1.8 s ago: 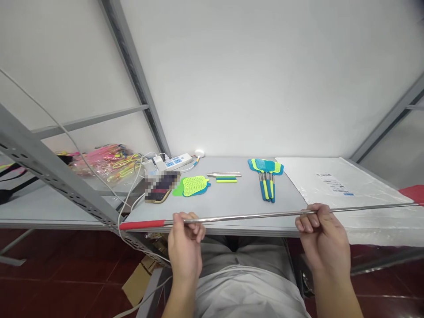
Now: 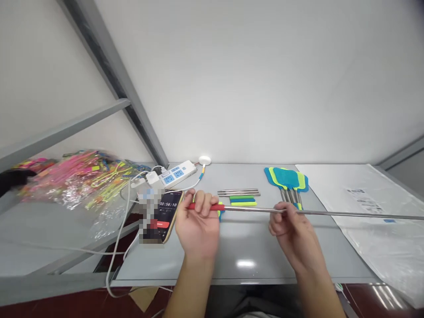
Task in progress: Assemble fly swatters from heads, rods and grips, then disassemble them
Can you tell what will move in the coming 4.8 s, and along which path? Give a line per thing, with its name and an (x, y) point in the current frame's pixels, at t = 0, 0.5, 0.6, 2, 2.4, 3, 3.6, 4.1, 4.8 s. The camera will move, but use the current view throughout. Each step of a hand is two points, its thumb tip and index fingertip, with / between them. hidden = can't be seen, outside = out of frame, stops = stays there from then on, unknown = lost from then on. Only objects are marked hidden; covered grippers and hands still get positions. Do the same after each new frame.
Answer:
red telescopic fly swatter: (321, 213) (324, 188) (332, 190) (289, 208) (319, 197) (302, 190) (303, 191) (303, 192) (300, 194)
left hand: (196, 194)/(195, 195) (217, 187)/(221, 200) (235, 188)/(240, 200) (227, 207)/(240, 215) (314, 231)/(309, 244) (303, 209)/(299, 217) (302, 209)/(298, 215) (314, 233)/(301, 206) (309, 231)/(302, 209)
right hand: (288, 207)/(277, 208) (306, 193)/(302, 194) (296, 196)/(292, 196) (301, 201)/(282, 190) (314, 193)/(298, 190) (317, 203)/(309, 207) (313, 202)/(305, 209) (310, 205)/(315, 220) (302, 205)/(311, 220)

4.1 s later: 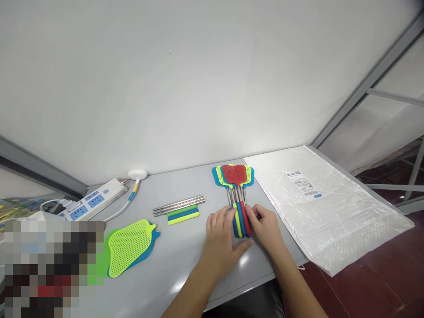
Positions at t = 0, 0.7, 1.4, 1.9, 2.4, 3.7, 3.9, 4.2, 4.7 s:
red telescopic fly swatter: (240, 195) (238, 197) (239, 197) (238, 197) (233, 201) stops
neon yellow grip: (184, 218) (184, 218) (184, 218) (184, 218) (184, 218) (177, 259) (181, 258) stops
telescopic metal rod: (180, 208) (180, 208) (180, 208) (180, 208) (180, 208) (209, 225) (201, 217) (196, 218) (201, 220)
left hand: (250, 240)/(238, 211) (247, 237)/(242, 213) (247, 240)/(241, 214) (247, 240)/(242, 215) (194, 242)/(194, 223) (182, 253)/(186, 255) (185, 252)/(190, 254) (187, 252)/(193, 254) (189, 252)/(193, 252)
right hand: (247, 207)/(253, 222) (241, 209)/(250, 222) (240, 209)/(251, 223) (241, 210)/(252, 224) (218, 219)/(230, 228) (190, 219)/(188, 252) (178, 221)/(176, 251) (175, 222)/(174, 249) (168, 239)/(169, 227)

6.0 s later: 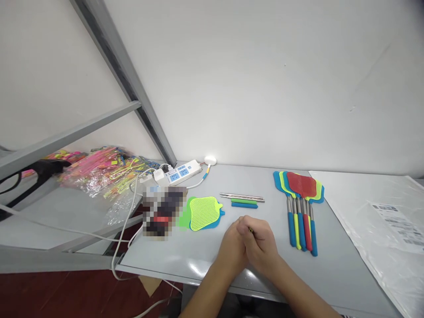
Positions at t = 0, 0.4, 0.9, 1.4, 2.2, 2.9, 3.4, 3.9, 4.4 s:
neon yellow grip: hidden hidden hidden hidden (253, 228) (258, 231) (260, 237) (267, 242) (268, 240)
telescopic metal rod: (250, 230) (257, 217) (259, 217) (258, 218) (248, 216) (233, 222) (235, 228) (250, 227) (253, 224)
left hand: (255, 228)/(256, 233) (253, 231)/(262, 226) (252, 229)/(260, 227) (253, 228)/(261, 226) (249, 228)/(256, 226) (212, 211)/(218, 213) (217, 218)/(217, 223) (223, 220)/(215, 204) (203, 231)/(206, 222)
right hand: (238, 225)/(251, 241) (247, 212)/(258, 230) (247, 210)/(257, 227) (247, 210)/(255, 226) (243, 220)/(242, 213) (269, 238)/(270, 235) (277, 245)/(278, 249) (265, 241)/(261, 242) (266, 239)/(264, 240)

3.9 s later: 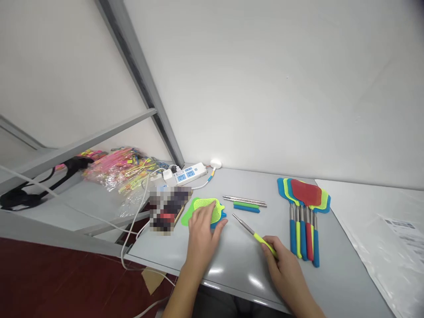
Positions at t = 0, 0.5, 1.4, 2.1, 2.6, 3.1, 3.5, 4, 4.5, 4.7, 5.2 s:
neon yellow grip: (266, 246) (268, 244) (266, 245) (270, 248) (272, 249) (272, 250) (269, 251) (267, 251) (271, 249) (269, 252) (264, 258)
neon yellow swatter head: (207, 210) (204, 215) (200, 212) (219, 215) (213, 213) (213, 213) (208, 213) (208, 211) (218, 208) (217, 206) (232, 188)
telescopic metal rod: (250, 230) (254, 227) (250, 227) (253, 234) (254, 234) (253, 235) (250, 237) (247, 238) (255, 237) stops
left hand: (224, 220)/(217, 204) (204, 230)/(208, 221) (203, 223)/(203, 210) (206, 227)/(221, 216) (202, 225)/(218, 216) (203, 225)/(216, 215) (203, 228)/(212, 219) (201, 213)/(196, 206) (230, 219)/(235, 218) (231, 220)/(235, 218) (240, 204)/(242, 204)
right hand: (263, 244)/(261, 245) (265, 243)/(264, 244) (263, 243)/(261, 247) (263, 243)/(264, 251) (264, 246)/(265, 253) (264, 247)/(265, 254) (262, 248)/(261, 252) (260, 248)/(259, 253) (263, 246)/(261, 253) (263, 243)/(264, 262) (263, 249)/(255, 256)

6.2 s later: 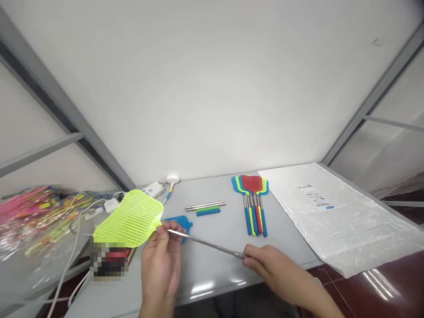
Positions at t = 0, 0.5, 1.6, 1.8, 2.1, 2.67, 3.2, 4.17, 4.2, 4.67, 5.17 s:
neon yellow grip: (279, 292) outside outside outside outside outside (292, 314) (279, 270) (280, 269) (229, 273) (254, 254)
neon yellow swatter head: (131, 219) outside hidden hidden hidden hidden hidden hidden hidden (122, 314) (229, 201)
telescopic metal rod: (212, 246) outside outside outside outside outside outside outside outside (200, 310) (244, 237)
left hand: (164, 225)/(169, 227) outside/(217, 315) outside outside outside outside outside unknown
right hand: (245, 259)/(254, 271) outside outside outside (323, 312)/(327, 311) outside outside (260, 267)/(268, 271) (259, 267)/(266, 271) (211, 291)/(219, 279) (251, 264)/(248, 239)

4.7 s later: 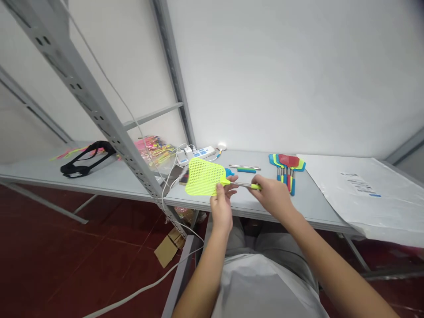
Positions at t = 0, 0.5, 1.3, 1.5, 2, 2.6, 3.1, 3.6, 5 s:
neon yellow grip: (260, 187) (279, 189) (278, 182) stops
neon yellow swatter head: (205, 178) (266, 153) (281, 158) stops
telescopic metal rod: (244, 185) (274, 172) (278, 168) (278, 167) (278, 167) (278, 167) (278, 167) (278, 167) hidden
telescopic metal rod: (245, 168) (245, 168) (245, 168) (245, 168) (245, 168) (242, 166) (239, 165) (246, 168) (271, 156)
left hand: (219, 184)/(231, 180) (277, 174)/(279, 181) unknown
right hand: (248, 187)/(252, 189) (276, 188)/(276, 178) (288, 184)/(297, 179) (292, 178)/(296, 173) (240, 168)/(238, 165) (241, 171)/(240, 167) (241, 168)/(243, 167) (242, 167)/(246, 167) (270, 149)/(268, 154)

